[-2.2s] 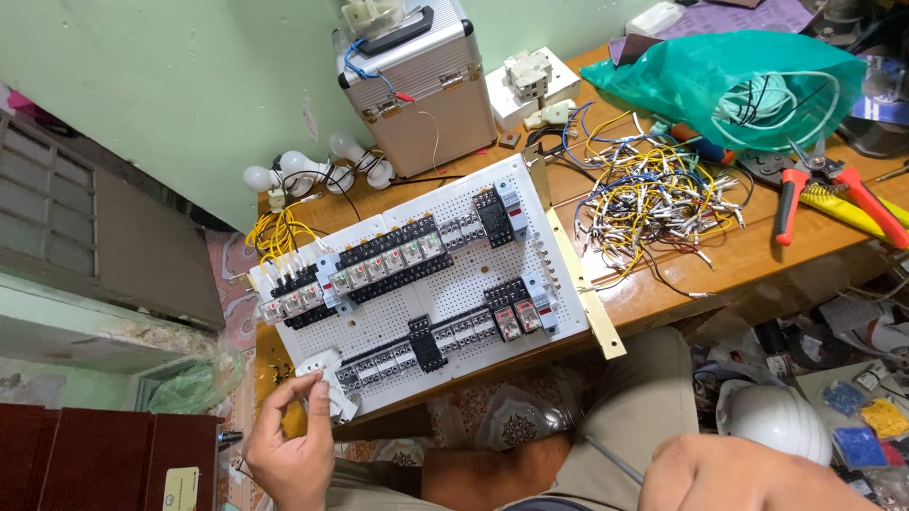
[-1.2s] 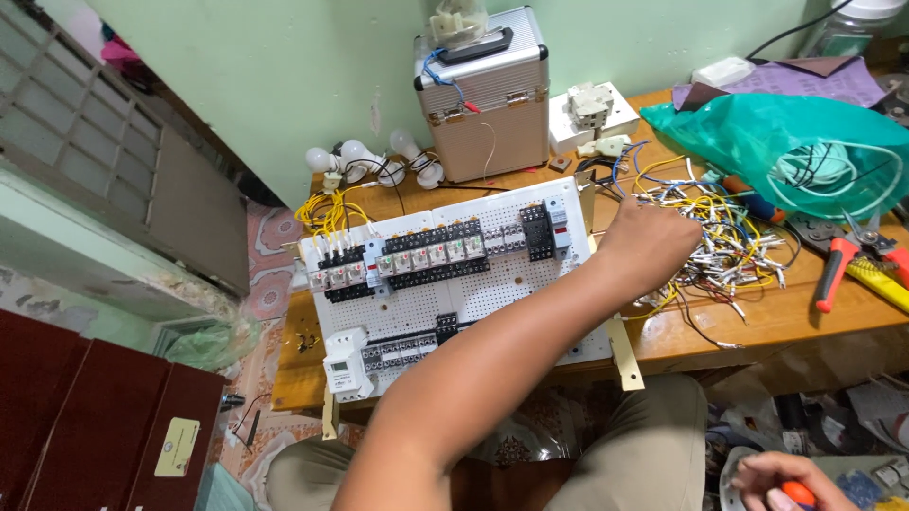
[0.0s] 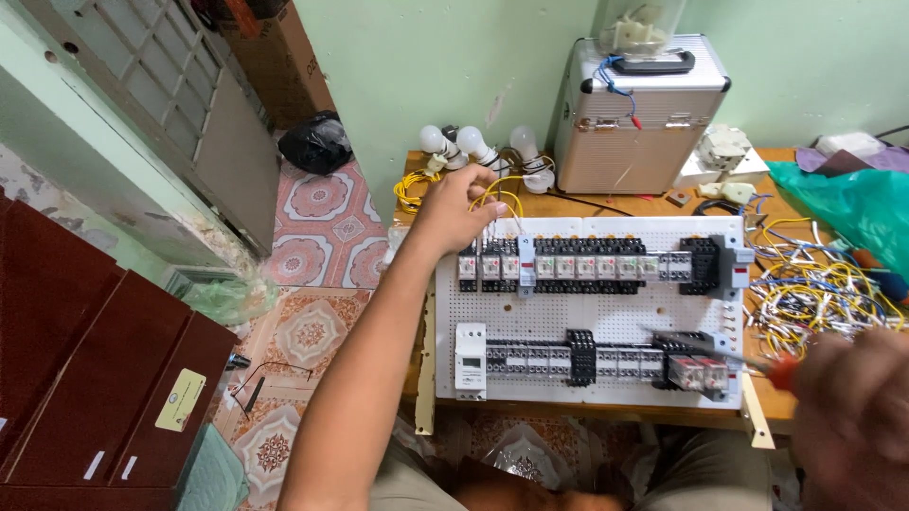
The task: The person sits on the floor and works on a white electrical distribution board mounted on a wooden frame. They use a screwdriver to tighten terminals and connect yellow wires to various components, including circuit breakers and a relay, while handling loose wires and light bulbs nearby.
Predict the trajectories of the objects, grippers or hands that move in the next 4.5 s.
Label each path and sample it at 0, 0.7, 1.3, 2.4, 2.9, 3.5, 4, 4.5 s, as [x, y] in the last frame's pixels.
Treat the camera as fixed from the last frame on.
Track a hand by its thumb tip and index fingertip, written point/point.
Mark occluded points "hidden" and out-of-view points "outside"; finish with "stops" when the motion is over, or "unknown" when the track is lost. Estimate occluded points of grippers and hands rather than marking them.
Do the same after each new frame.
orange and blue screwdriver: [774, 370] [492, 224] hidden hidden hidden hidden hidden hidden
black wire with white ferrules: hidden hidden hidden hidden hidden [429, 156] [364, 123] [423, 216]
left hand: [503, 208]/[497, 183] [503, 206]/[496, 200] [497, 221]/[506, 198] [483, 198]/[487, 198] [492, 215]/[500, 195] [468, 169]/[463, 169] [411, 135]/[401, 135] [468, 246]/[469, 254]
right hand: [889, 422]/[885, 448] [553, 219]/[547, 251] [502, 238]/[484, 264] [473, 260]/[466, 239] [516, 267]/[482, 256] [528, 267]/[521, 257] [521, 263]/[523, 258] [482, 271]/[487, 238]

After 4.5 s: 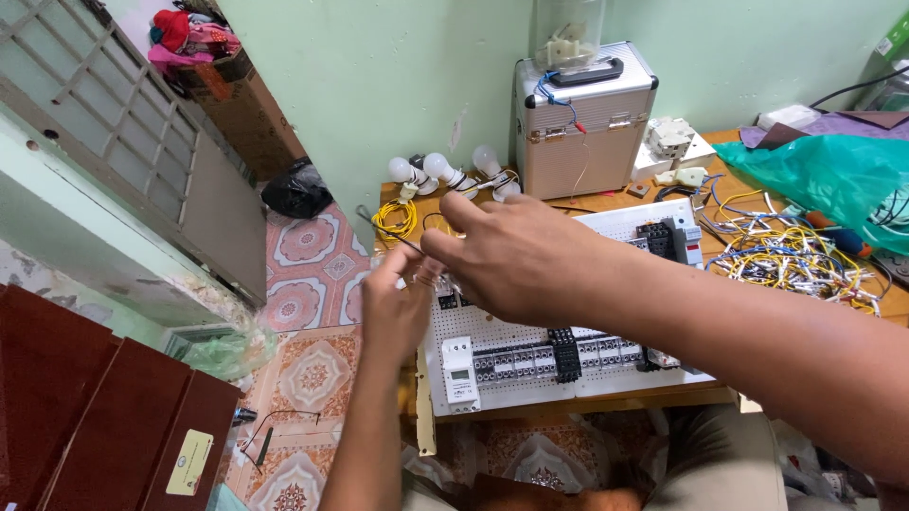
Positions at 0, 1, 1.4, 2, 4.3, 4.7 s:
black wire with white ferrules: [391, 234] [416, 254] [413, 252] [421, 259] hidden hidden
left hand: [435, 255]/[439, 263] [460, 278]/[463, 282] [459, 277]/[461, 285] [459, 281]/[459, 283] [460, 232]/[462, 227] [457, 234]/[458, 236]
right hand: [445, 273]/[448, 244] [472, 267]/[467, 241] [474, 265]/[455, 246] [463, 270]/[464, 259] unknown

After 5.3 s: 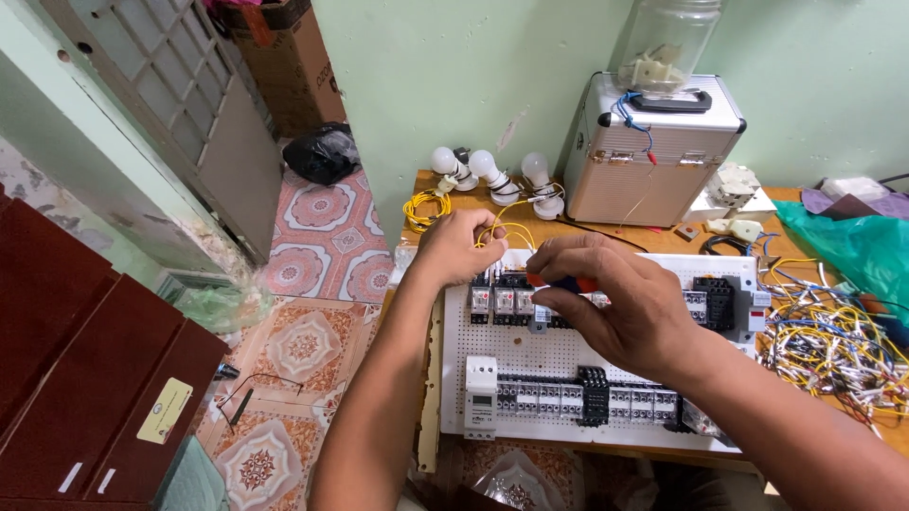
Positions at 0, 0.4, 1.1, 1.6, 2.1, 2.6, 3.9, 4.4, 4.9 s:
orange and blue screwdriver: [560, 281] [515, 282] hidden hidden hidden hidden hidden [600, 162] hidden
left hand: [498, 243]/[497, 244] [507, 248]/[502, 242] [486, 263]/[493, 245] [487, 265]/[498, 237] [502, 237]/[502, 223] [497, 246]/[501, 226] [491, 250]/[497, 224] [507, 236]/[502, 233] [503, 238]/[505, 225]
right hand: [540, 297]/[545, 274] [522, 292]/[522, 281] [493, 273]/[491, 259] [528, 279]/[500, 267] [512, 292]/[501, 266] [513, 298]/[501, 264] [510, 296]/[499, 257] [581, 190]/[578, 160] [535, 235]/[543, 231]

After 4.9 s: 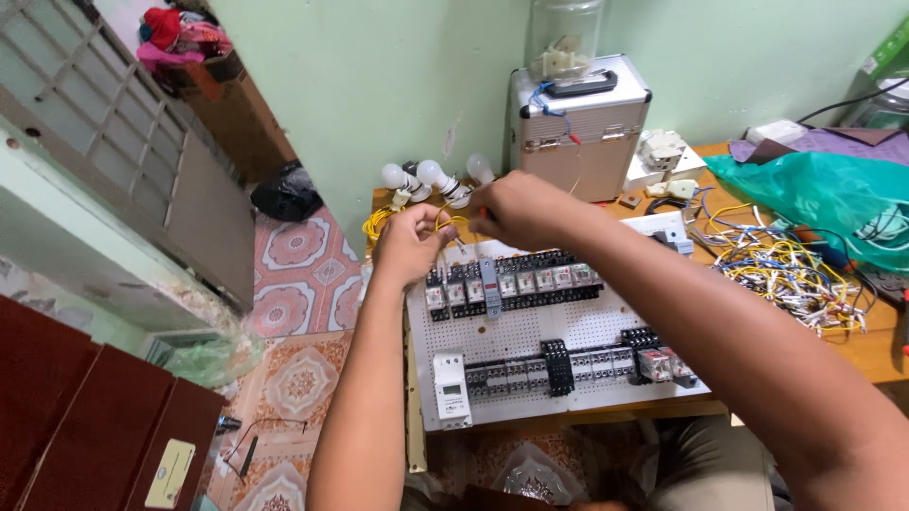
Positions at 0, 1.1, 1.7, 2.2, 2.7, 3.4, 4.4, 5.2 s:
orange and blue screwdriver: hidden [841, 307] [766, 354] [774, 360] [774, 350] [780, 346] hidden [474, 263]
left hand: [452, 235]/[452, 223] [450, 218]/[442, 235] [446, 221]/[438, 236] [450, 223]/[434, 240] [448, 218]/[435, 235] [455, 217]/[442, 232] [454, 247]/[453, 229] [459, 253]/[457, 237]
right hand: [475, 226]/[484, 221] [812, 308]/[814, 306] [766, 363]/[758, 341] [749, 354]/[748, 350] [730, 352]/[751, 339] [739, 346]/[765, 329] unknown

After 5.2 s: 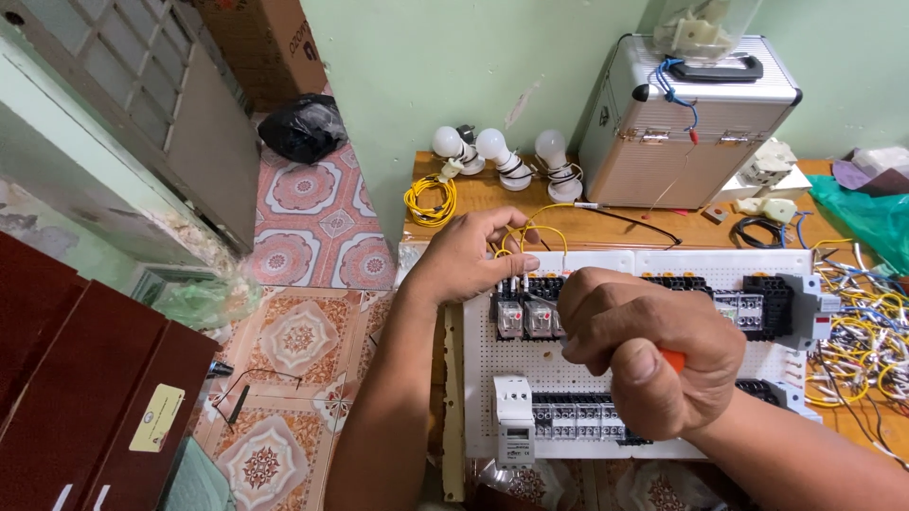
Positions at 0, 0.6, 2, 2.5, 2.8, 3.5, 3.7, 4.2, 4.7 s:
orange and blue screwdriver: [665, 358] [599, 352] hidden hidden hidden hidden [648, 238] hidden hidden
short yellow jumper wire: [511, 237] [515, 238] [520, 208] [516, 198] [518, 196] [519, 195] [514, 197] [516, 198] [514, 190]
left hand: [534, 264]/[533, 242] [539, 278]/[539, 242] [515, 263]/[519, 248] [524, 249]/[519, 250] [521, 250]/[519, 252] [507, 250]/[506, 253] [533, 241]/[529, 238] [535, 245]/[535, 240] [533, 242]/[527, 229]
right hand: [629, 347]/[574, 356] [553, 356]/[578, 378] [533, 364]/[536, 314] [529, 359]/[561, 325] [538, 355]/[555, 310] [577, 321]/[550, 277] [614, 260]/[625, 236] [544, 257]/[567, 247] [530, 261]/[549, 262]

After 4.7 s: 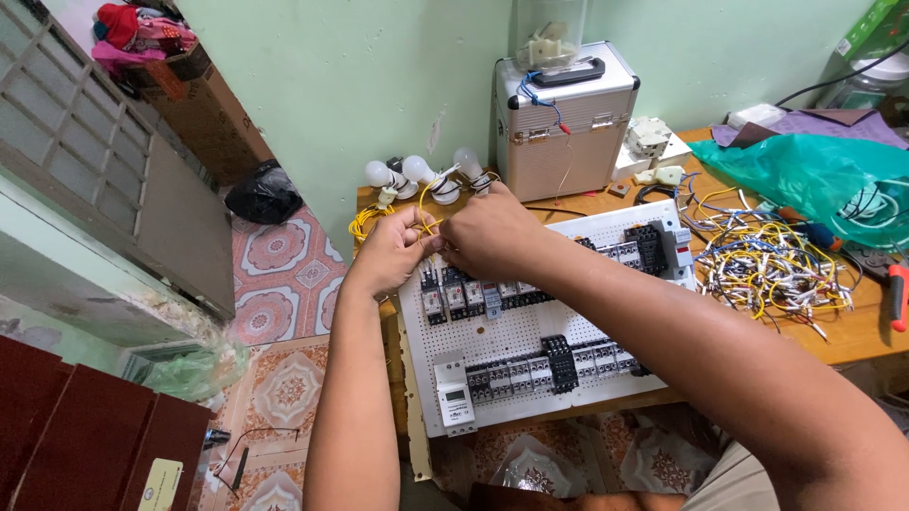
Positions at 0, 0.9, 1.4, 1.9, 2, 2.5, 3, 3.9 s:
orange and blue screwdriver: hidden hidden [791, 254] [589, 261] [528, 263] [456, 270] hidden hidden
left hand: [451, 237]/[446, 228] [436, 257]/[437, 229] [435, 255]/[436, 225] [433, 254]/[429, 237] [434, 256]/[431, 250] [424, 245]/[430, 247] [416, 247]/[412, 241] [418, 258]/[415, 255]
right hand: [445, 252]/[464, 250] [780, 242]/[807, 251] [753, 266]/[774, 249] [594, 304]/[605, 259] [548, 301]/[559, 262] [455, 283]/[460, 257] [450, 298]/[433, 284] [389, 312]/[414, 273]

